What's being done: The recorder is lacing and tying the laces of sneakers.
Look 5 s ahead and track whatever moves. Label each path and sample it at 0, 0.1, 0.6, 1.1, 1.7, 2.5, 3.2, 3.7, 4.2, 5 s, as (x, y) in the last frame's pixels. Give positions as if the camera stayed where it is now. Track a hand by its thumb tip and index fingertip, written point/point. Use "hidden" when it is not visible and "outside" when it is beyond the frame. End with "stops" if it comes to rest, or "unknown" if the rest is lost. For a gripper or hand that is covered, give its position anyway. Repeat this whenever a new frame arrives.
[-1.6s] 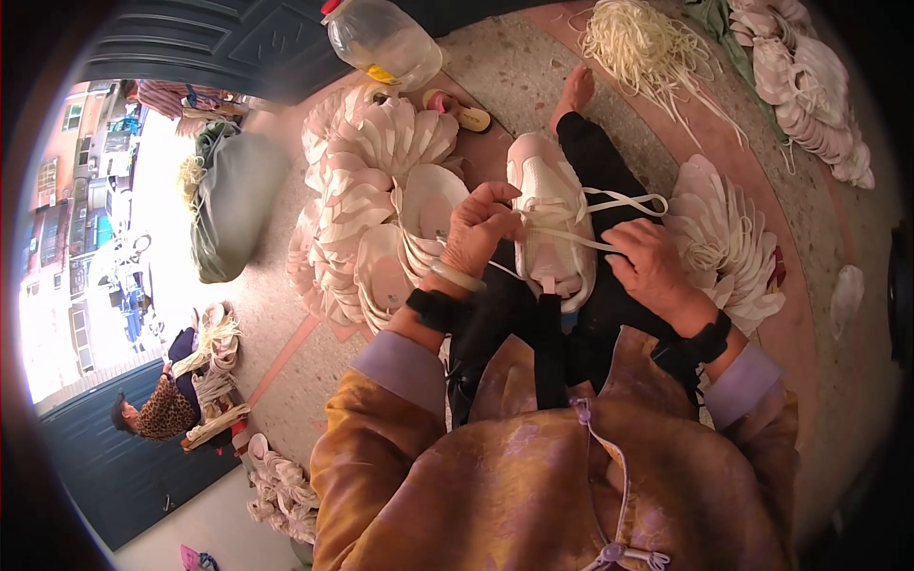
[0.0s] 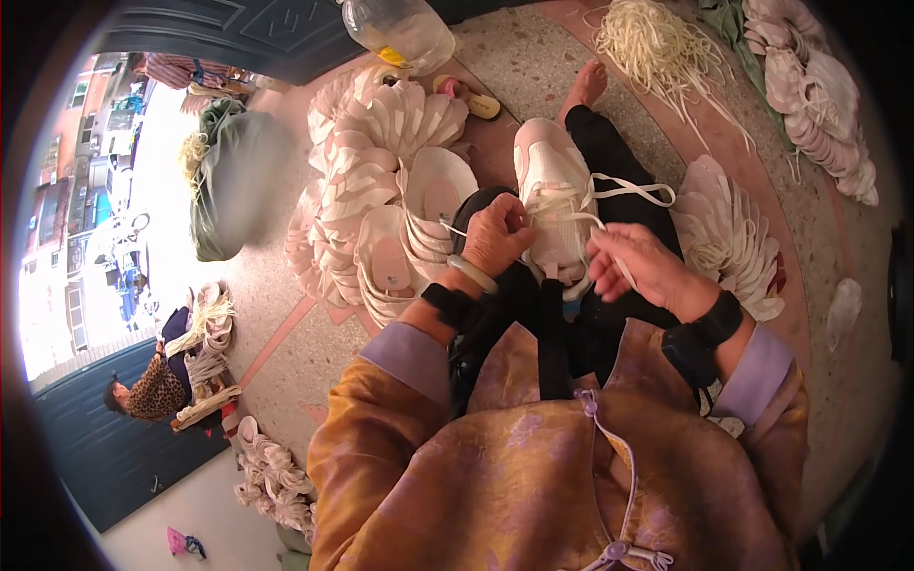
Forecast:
left hand: (529, 229)/(522, 219) (532, 234)/(520, 220) (525, 225)/(517, 213) (525, 218)/(525, 213) (529, 200)/(528, 194) (539, 217)/(529, 214) (510, 192)/(506, 194) (516, 196)/(522, 191) (517, 206)/(516, 218) (500, 194)/(509, 191)
right hand: (596, 233)/(591, 254) (587, 214)/(587, 238) (583, 269)/(595, 270) (573, 255)/(585, 236) (572, 251)/(582, 233) (567, 251)/(575, 232) (573, 248)/(578, 231) (571, 248)/(576, 227) (567, 246)/(581, 233) (603, 247)/(617, 251)

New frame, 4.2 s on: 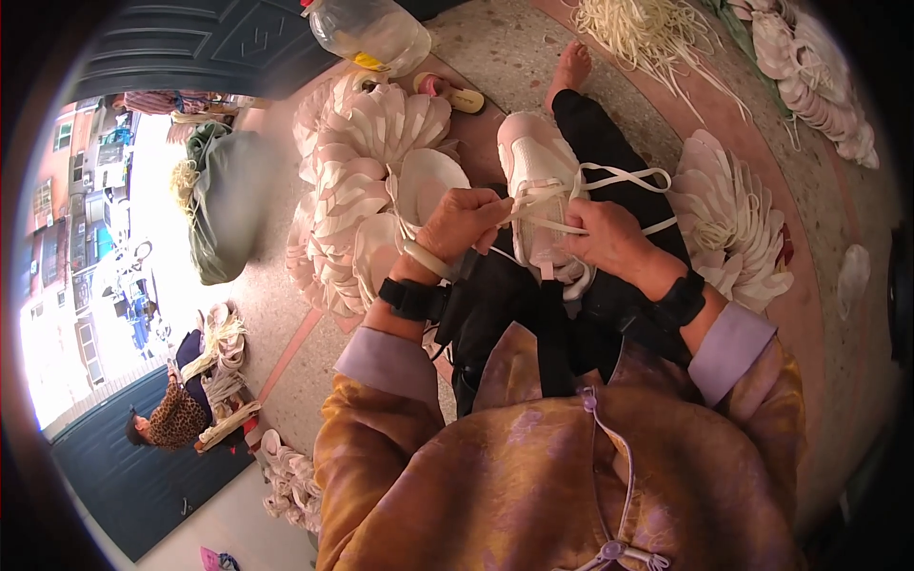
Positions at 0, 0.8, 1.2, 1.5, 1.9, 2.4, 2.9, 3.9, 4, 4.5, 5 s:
white flat shoelace: (546, 203) (553, 205) (554, 212) (554, 209) (553, 211) (558, 203) (585, 185) (590, 179) (589, 178) (590, 175) (535, 211)
left hand: (508, 206)/(508, 219) (489, 195)/(499, 190) (530, 200)/(533, 194) (527, 208)/(523, 198) (530, 228)/(520, 207) (528, 228)/(525, 211) (559, 207)/(561, 203) (572, 205)/(567, 202) (571, 207)/(567, 202) (568, 197)/(564, 199) (340, 293)/(340, 293)
right hand: (564, 242)/(578, 227) (600, 243)/(616, 247) (669, 322)/(677, 325) (659, 324)/(662, 320) (649, 327)/(649, 322) (642, 274)/(652, 267) (580, 243)/(592, 211) (579, 217)/(583, 207) (578, 213)/(583, 205) (589, 215)/(593, 205) (595, 224)/(599, 223)

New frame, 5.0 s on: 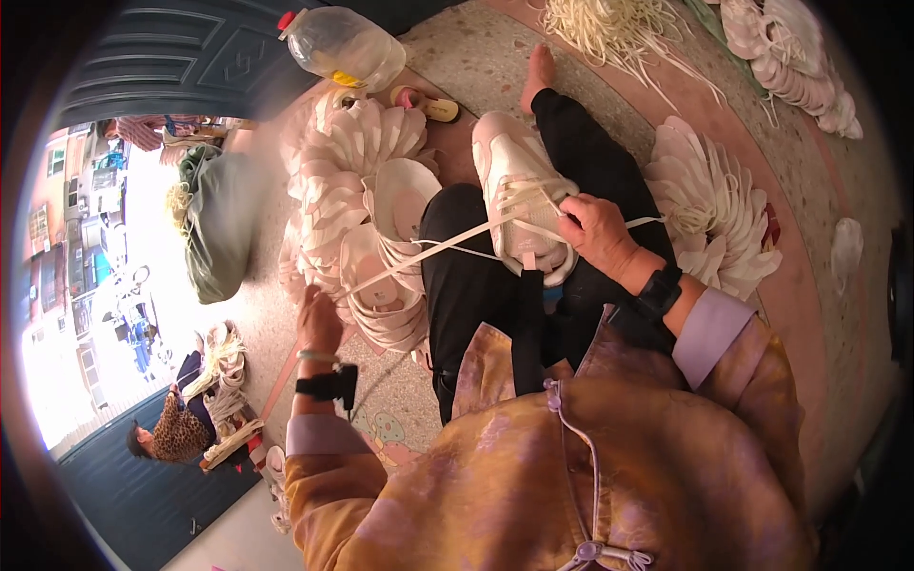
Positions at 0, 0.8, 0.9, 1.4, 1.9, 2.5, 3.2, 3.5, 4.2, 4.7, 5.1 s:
white flat shoelace: (511, 211) (526, 202) (525, 201) (527, 201) (521, 201) (521, 206) (507, 229) (523, 198) (528, 209) (527, 214) (543, 211)
left hand: (328, 302)/(328, 302) (496, 228)/(495, 209) (496, 227)/(496, 214) (507, 225)/(505, 206) (490, 221)/(482, 227) (487, 262)/(485, 263) (528, 315)/(530, 313) (445, 276)/(449, 273) (375, 270)/(374, 265) (437, 288)/(451, 276) (509, 272)/(518, 265)
right hand: (564, 217)/(568, 215) (556, 186)/(559, 178) (556, 186)/(558, 181) (549, 193)/(560, 198) (534, 195)/(554, 194) (558, 181)/(561, 184) (515, 209)/(515, 203) (604, 121)/(586, 110) (711, 238)/(715, 218) (602, 230)/(590, 205) (615, 271)/(598, 270)

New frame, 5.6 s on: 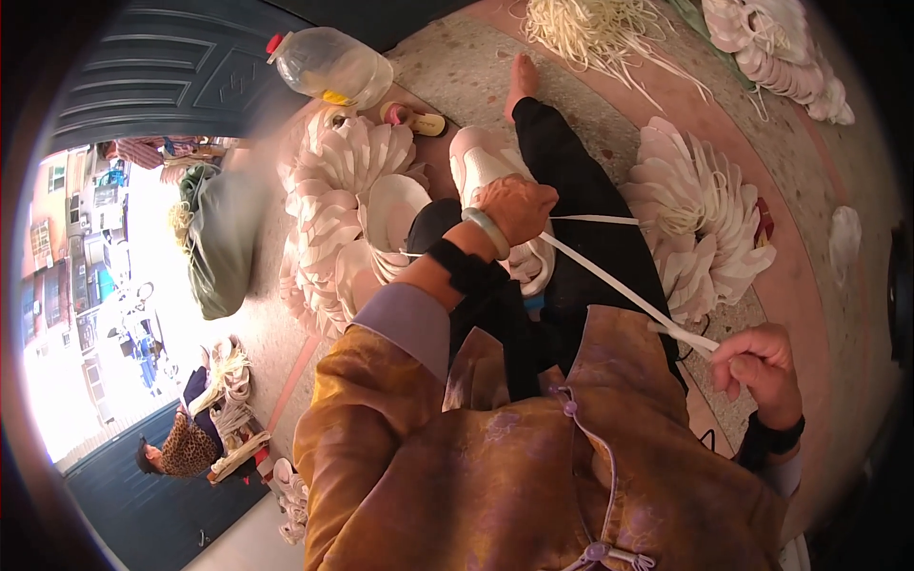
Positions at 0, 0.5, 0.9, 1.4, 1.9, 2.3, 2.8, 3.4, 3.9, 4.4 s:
white flat shoelace: (551, 238) (553, 236) (494, 215) (473, 224) (474, 224) (477, 223) (473, 229) (505, 210) stops
left hand: (545, 201)/(549, 203) (561, 208)/(571, 192) (357, 213)/(372, 184) (187, 309)/(186, 287) (213, 302)/(207, 279) (200, 285)/(210, 277) (191, 290)/(199, 275) (480, 228)/(478, 223) (485, 238)/(481, 230) (484, 235)/(483, 225)
right hand: (733, 367)/(715, 369) (757, 325)/(743, 323) (802, 284)/(795, 267) (797, 261)/(788, 248) (789, 258)/(782, 247) (790, 259)/(784, 248) (786, 230)/(780, 219) (566, 208)/(555, 197) (524, 231)/(532, 211) (528, 229)/(529, 212)

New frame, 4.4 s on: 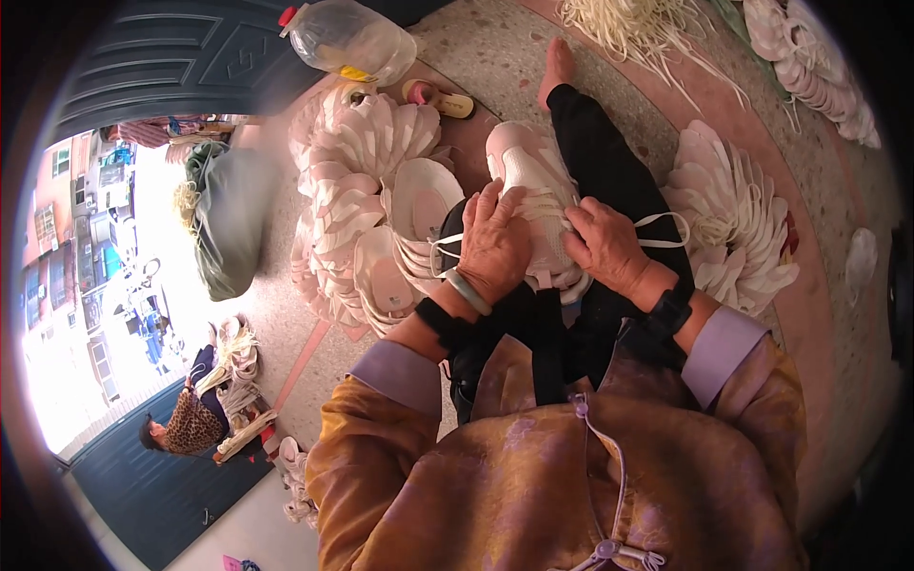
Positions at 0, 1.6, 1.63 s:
right hand: (570, 235)/(573, 216) (601, 211)/(601, 211) (626, 207)/(626, 206)

